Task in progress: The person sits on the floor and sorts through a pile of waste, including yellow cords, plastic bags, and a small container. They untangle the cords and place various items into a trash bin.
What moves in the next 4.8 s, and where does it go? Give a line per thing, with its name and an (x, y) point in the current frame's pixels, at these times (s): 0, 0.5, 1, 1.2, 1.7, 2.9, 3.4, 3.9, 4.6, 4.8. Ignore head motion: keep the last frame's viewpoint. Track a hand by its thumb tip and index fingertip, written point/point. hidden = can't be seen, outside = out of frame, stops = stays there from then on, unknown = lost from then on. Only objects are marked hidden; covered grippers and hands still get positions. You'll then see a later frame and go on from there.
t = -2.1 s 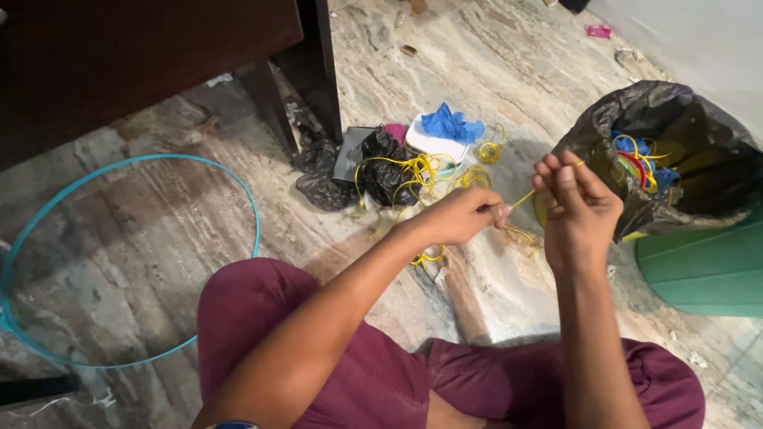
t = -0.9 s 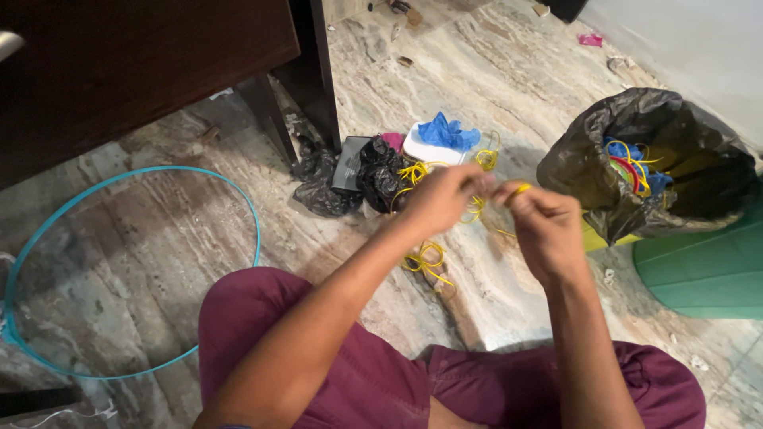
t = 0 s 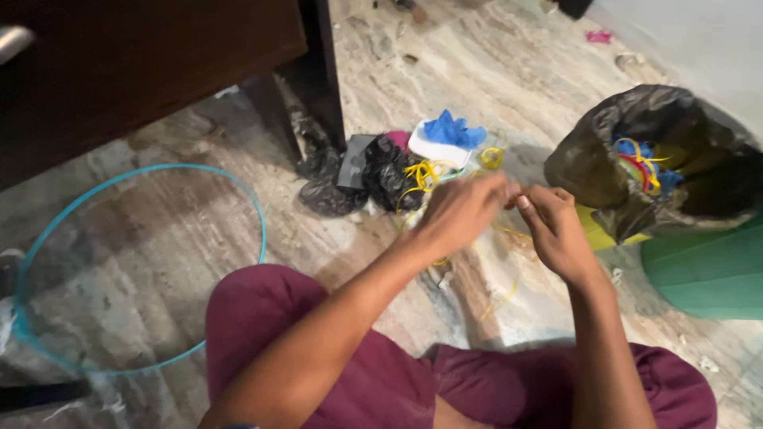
yellow cord: (515, 205) (524, 181) (528, 180) (484, 199) (511, 191) (630, 181) (688, 188) stops
yellow cord: (484, 192) (484, 192) (484, 192) (484, 192) (484, 192) (484, 192) (484, 192) (482, 190) (494, 195) (539, 196)
left hand: (512, 187)/(501, 193) (518, 193)/(504, 195) (514, 207)/(503, 209) (501, 173)/(490, 169) (506, 178)/(515, 191) (614, 174)/(607, 165) (534, 186)/(548, 161) (475, 224)/(485, 209) (476, 161)/(472, 161) (510, 208)/(509, 213)
right hand: (518, 201)/(513, 203) (528, 200)/(516, 189) (521, 191)/(519, 188) (491, 205)/(481, 216) (518, 198)/(498, 190) (635, 181)/(647, 176) (670, 170)/(672, 174) (500, 229)/(501, 222) (499, 217)/(489, 221) (566, 183)/(561, 172)

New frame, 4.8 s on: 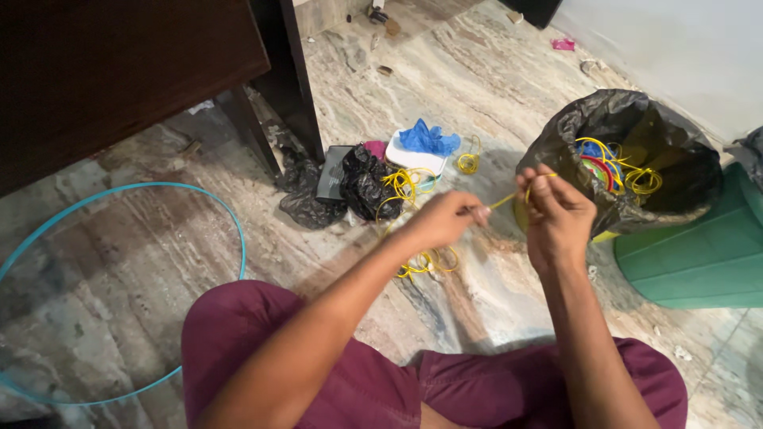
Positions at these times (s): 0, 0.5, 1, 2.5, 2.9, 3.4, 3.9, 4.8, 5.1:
yellow cord: (505, 200) (483, 197) (468, 197) (525, 172) (501, 185) (491, 215) (508, 214) (620, 161) (602, 152)
left hand: (485, 213)/(484, 218) (480, 176)/(474, 178) (475, 168)/(465, 176) (503, 204)/(493, 204) (474, 192)/(483, 180) (481, 202)/(487, 193) (506, 203)/(509, 205) (601, 148)/(606, 138) (584, 153)/(596, 144)
right hand: (534, 186)/(529, 176) (484, 207)/(473, 205) (472, 220)/(468, 212) (521, 181)/(514, 180) (503, 197)/(489, 198) (494, 198)/(478, 200) (520, 200)/(508, 201) (646, 156)/(633, 142) (592, 173)/(608, 172)

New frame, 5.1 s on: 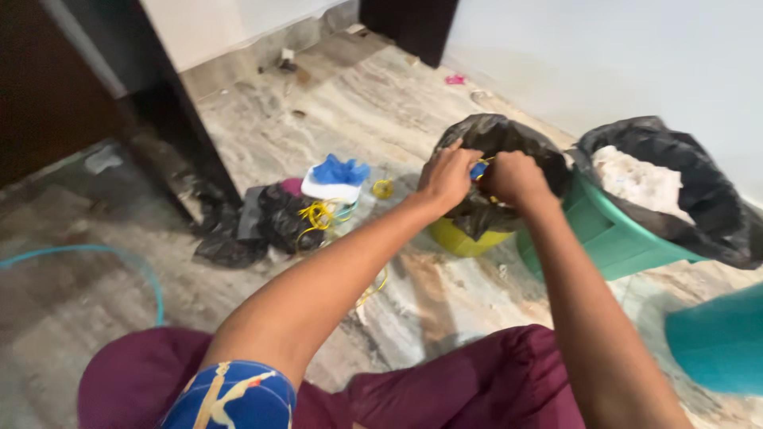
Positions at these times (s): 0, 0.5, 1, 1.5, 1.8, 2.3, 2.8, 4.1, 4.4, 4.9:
yellow cord: (383, 188) (383, 188) (384, 194) (369, 230) (375, 230) (364, 218) (372, 227) (377, 213) (362, 201) (366, 201)
left hand: (468, 169)/(477, 160) (364, 219)/(373, 209) (352, 226)/(359, 219) (374, 226)/(368, 214) (370, 211)/(370, 225) (359, 216)/(339, 214) (373, 225)/(365, 233) (386, 222)/(385, 209) (352, 192)/(351, 189) (302, 165)/(304, 164)
right hand: (482, 185)/(495, 183) (393, 216)/(393, 219) (389, 206)/(380, 196) (372, 219)/(371, 217) (386, 213)/(389, 203) (396, 213)/(396, 221) (397, 200)/(398, 191) (396, 204)/(404, 212) (388, 207)/(389, 211) (438, 181)/(436, 208)

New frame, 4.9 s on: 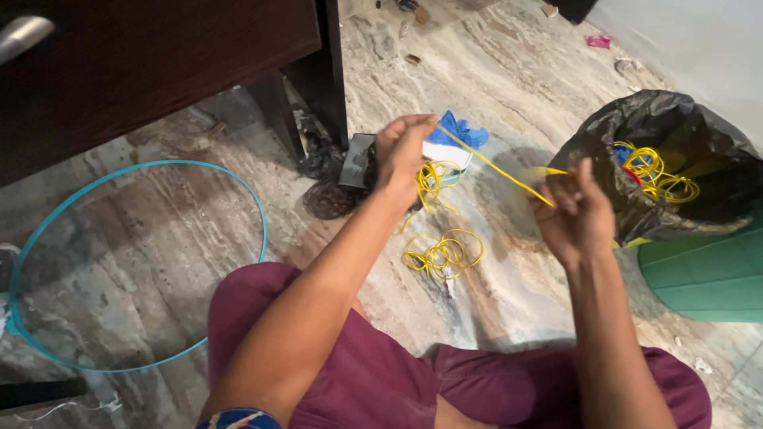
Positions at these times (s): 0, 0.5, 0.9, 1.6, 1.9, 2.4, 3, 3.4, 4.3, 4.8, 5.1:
yellow cord: (498, 170) (526, 174) (517, 172) (527, 163) (496, 166) (541, 156) (562, 156) (530, 169) (535, 172) (488, 187) (499, 188)
left hand: (433, 120)/(433, 119) (437, 186)/(458, 126) (506, 184)/(490, 164) (502, 164)/(494, 171) (468, 131)/(458, 143) (525, 198)/(519, 202) (519, 202)/(507, 205) (494, 169)/(488, 165) (503, 208)/(501, 207) (499, 165)/(495, 163) (501, 166)/(507, 174)
right hand: (590, 160)/(580, 190) (553, 167)/(541, 165) (519, 177)/(518, 149) (543, 176)/(546, 173) (519, 196)/(506, 188) (543, 173)/(538, 161) (553, 171)/(552, 154) (525, 181)/(511, 176) (525, 184)/(520, 177) (493, 199)/(481, 197) (514, 191)/(515, 180)

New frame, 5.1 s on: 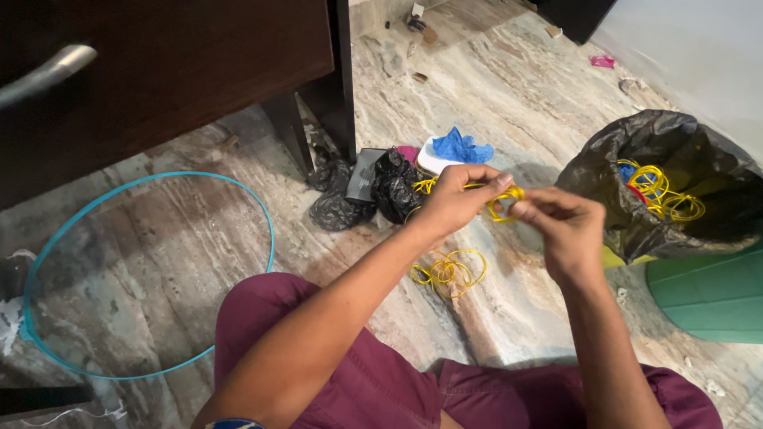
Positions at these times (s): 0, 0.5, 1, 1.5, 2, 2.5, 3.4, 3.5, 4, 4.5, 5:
yellow cord: (504, 204) (553, 187) (644, 184) (649, 176) stops
yellow cord: (460, 268) (460, 268) (460, 268) (460, 268) (482, 235) (474, 192) (507, 204) (526, 201) (497, 203) (510, 194) (558, 185)
left hand: (507, 183)/(513, 190) (560, 176)/(564, 170) (655, 194)/(660, 181) (492, 231)/(498, 228) (486, 227)/(478, 224) (437, 139)/(431, 162) (467, 176)/(458, 182) (476, 182)/(468, 188) (497, 183)/(487, 186) (523, 218)/(511, 220) (521, 227)/(517, 220)
right hand: (519, 207)/(520, 196) (592, 185)/(598, 179) (657, 199)/(668, 187) (495, 255)/(492, 240) (496, 224)/(494, 226) (515, 228)/(503, 232) (534, 227)/(518, 220) (547, 219)/(535, 210) (501, 218)/(494, 212) (525, 212)/(514, 199) (557, 190)/(556, 179)

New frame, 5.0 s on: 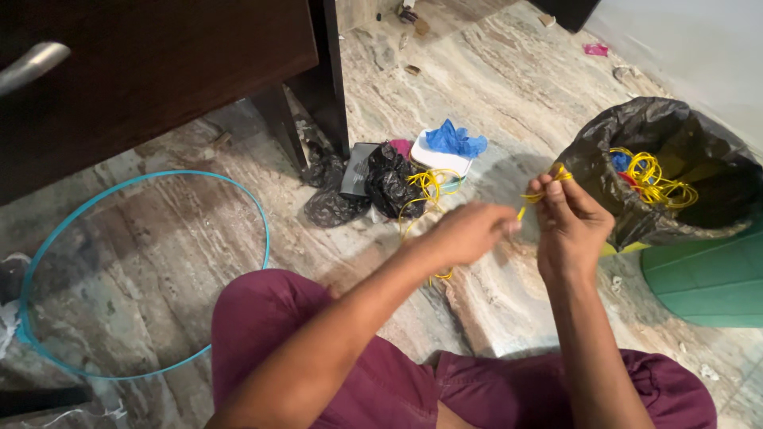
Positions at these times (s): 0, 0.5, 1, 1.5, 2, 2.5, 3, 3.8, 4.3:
yellow cord: (552, 181) (486, 205) (501, 189) (574, 186) (677, 185) (640, 168) stops
yellow cord: (441, 275) (441, 275) hidden hidden hidden (421, 272) (435, 262) (522, 201) (480, 219)
left hand: (515, 223)/(511, 216) (478, 168)/(474, 167) (498, 202)/(494, 211) (554, 201)/(560, 201) (594, 239)/(593, 221) (448, 246)/(449, 234) (449, 240)/(446, 232) (498, 203)/(491, 217) (492, 181)/(474, 197)
right hand: (551, 187)/(549, 175) (499, 212)/(485, 207) (504, 201)/(505, 191) (574, 199)/(575, 188) (653, 179)/(670, 176) (448, 268)/(446, 250) (467, 237)/(468, 235) (527, 211)/(524, 199) (482, 235)/(473, 231)

